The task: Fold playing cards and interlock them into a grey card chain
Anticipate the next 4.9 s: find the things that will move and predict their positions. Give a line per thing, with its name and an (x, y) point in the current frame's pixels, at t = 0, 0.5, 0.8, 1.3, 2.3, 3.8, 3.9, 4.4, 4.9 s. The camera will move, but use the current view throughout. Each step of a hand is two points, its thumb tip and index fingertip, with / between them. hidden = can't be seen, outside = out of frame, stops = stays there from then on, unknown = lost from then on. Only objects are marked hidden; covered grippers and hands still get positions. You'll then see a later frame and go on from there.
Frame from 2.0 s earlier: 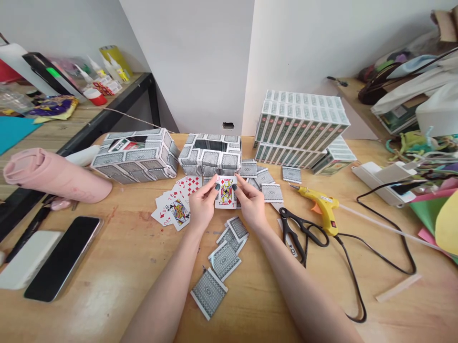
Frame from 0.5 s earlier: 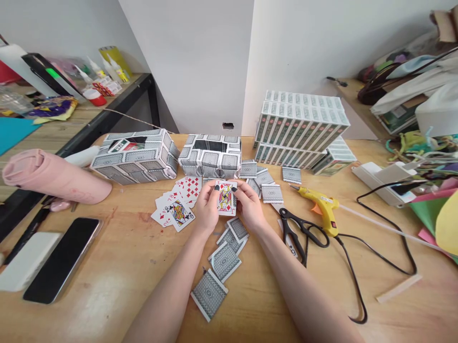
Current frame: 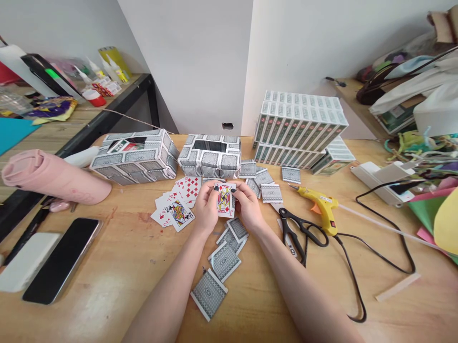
grey-backed jack playing card: (225, 200) (225, 202) (224, 204) (224, 208) (218, 205) stops
left hand: (218, 190)/(221, 185) (217, 191)/(220, 188) (216, 192)/(219, 191) (214, 196)/(221, 195) (221, 189)/(223, 187) (222, 191)/(222, 197) (222, 191)/(222, 197) (219, 190)/(219, 196) (221, 187)/(221, 191)
right hand: (233, 193)/(229, 187) (231, 193)/(228, 190) (231, 195)/(229, 192) (231, 190)/(230, 202) (223, 194)/(221, 207) (224, 203)/(223, 212) (224, 205)/(222, 213) (223, 208)/(215, 211) (226, 199)/(223, 208)

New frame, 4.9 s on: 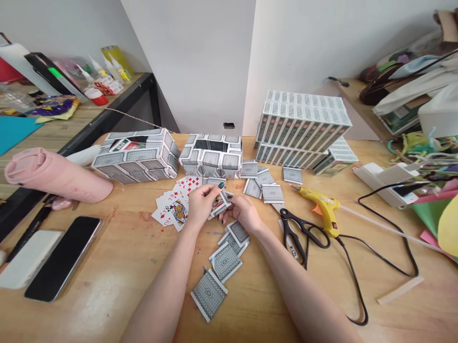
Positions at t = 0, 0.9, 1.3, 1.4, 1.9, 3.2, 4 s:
grey-backed jack playing card: (219, 204) (226, 194) (225, 199) (225, 199) (223, 193) (222, 203) (219, 206)
left hand: (222, 187)/(222, 191) (223, 187)/(221, 193) (221, 187)/(222, 188) (218, 185)/(221, 187) (215, 190)/(220, 187) (214, 193)/(218, 194) (209, 188)/(220, 193)
right hand: (227, 199)/(224, 208) (232, 190)/(230, 187) (230, 190)/(229, 191) (230, 190)/(230, 191) (229, 191)/(232, 189) (228, 197)/(232, 194) (224, 195)/(221, 206)

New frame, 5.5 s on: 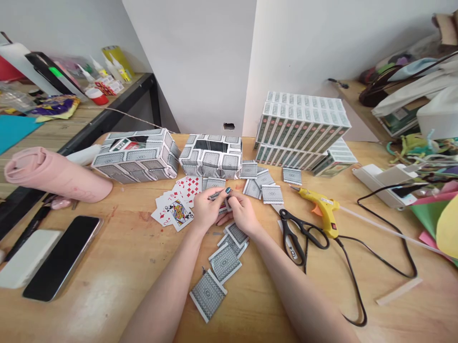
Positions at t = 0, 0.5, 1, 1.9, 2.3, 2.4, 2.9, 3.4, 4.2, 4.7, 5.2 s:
grey-backed jack playing card: (221, 201) (220, 202) (219, 203) (228, 191) (225, 195) (225, 195) (225, 193) (226, 194) (234, 189) (231, 190) (228, 192)
left hand: (227, 192)/(228, 190) (224, 190)/(224, 191) (224, 189)/(223, 192) (220, 190)/(221, 181) (217, 188)/(219, 180) (216, 187)/(217, 181) (220, 189)/(220, 176) (217, 191)/(220, 184) (231, 199)/(230, 188) (231, 203)/(228, 182) (228, 203)/(225, 184)
right hand: (225, 200)/(219, 199) (223, 206)/(216, 204) (225, 211)/(213, 203) (234, 191)/(235, 182) (232, 192)/(230, 183) (230, 193)/(228, 187) (229, 191)/(229, 192) (230, 191)/(230, 193) (242, 185)/(237, 179) (239, 187)/(236, 178) (233, 190)/(233, 179)

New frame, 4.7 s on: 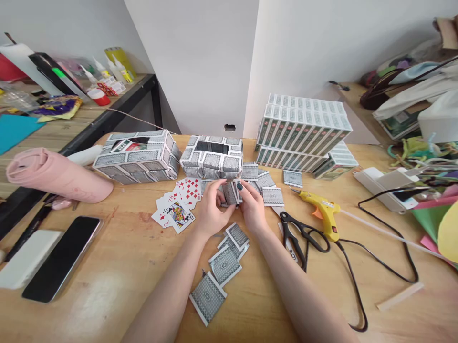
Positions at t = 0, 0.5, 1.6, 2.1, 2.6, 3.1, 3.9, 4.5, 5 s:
left hand: (231, 205)/(229, 184) (228, 205)/(226, 186) (229, 205)/(224, 187) (230, 206)/(226, 188) (236, 208)/(233, 184) (224, 191)/(222, 186) (225, 200)/(228, 191) (231, 199)/(226, 180) (234, 205)/(228, 182)
right hand: (239, 189)/(236, 180) (234, 192)/(233, 181) (230, 194)/(229, 183) (230, 196)/(235, 184) (235, 194)/(244, 183) (227, 203)/(242, 183) (225, 205)/(233, 185) (237, 191)/(242, 178) (236, 194)/(232, 177)

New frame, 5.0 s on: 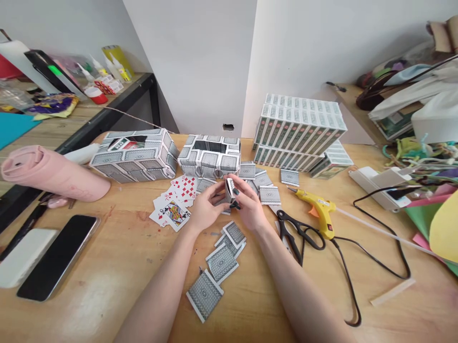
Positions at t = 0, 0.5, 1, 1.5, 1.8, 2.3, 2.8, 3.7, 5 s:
grey-backed jack playing card: (230, 191) (225, 190) (225, 190) (226, 191) (225, 188) (224, 189) (222, 188) (225, 202) (220, 213)
left hand: (231, 204)/(226, 181) (222, 197)/(222, 179) (222, 198)/(222, 180) (222, 199)/(224, 180) (218, 196)/(220, 177) (219, 196)/(221, 179) (220, 192)/(216, 176) (222, 192)/(218, 205) (195, 187)/(205, 190)
right hand: (233, 192)/(230, 176) (230, 190)/(222, 188) (231, 189)/(224, 194) (234, 191)/(229, 199) (227, 198)/(222, 185) (230, 200)/(223, 186) (229, 194)/(227, 192) (231, 195)/(232, 207) (241, 190)/(248, 180)

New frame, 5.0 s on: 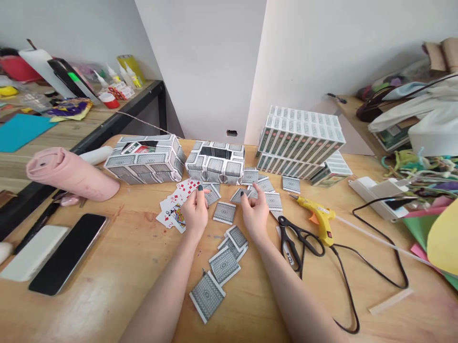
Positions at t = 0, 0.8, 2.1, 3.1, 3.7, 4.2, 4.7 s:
red diamonds playing card: (190, 188) (189, 190) (208, 193) (220, 198) (219, 201) (218, 205) (219, 205)
left hand: (201, 190)/(209, 194) (192, 195)/(186, 184) (208, 196)/(206, 189) (222, 201)/(222, 195) (222, 203)/(223, 190) (220, 203)/(224, 196) (221, 203)/(224, 195)
right hand: (244, 195)/(251, 185) (242, 204)/(243, 194) (245, 200)/(245, 199) (242, 200)/(245, 195) (241, 202)/(246, 190) (233, 209)/(237, 190) (235, 210)/(237, 188)

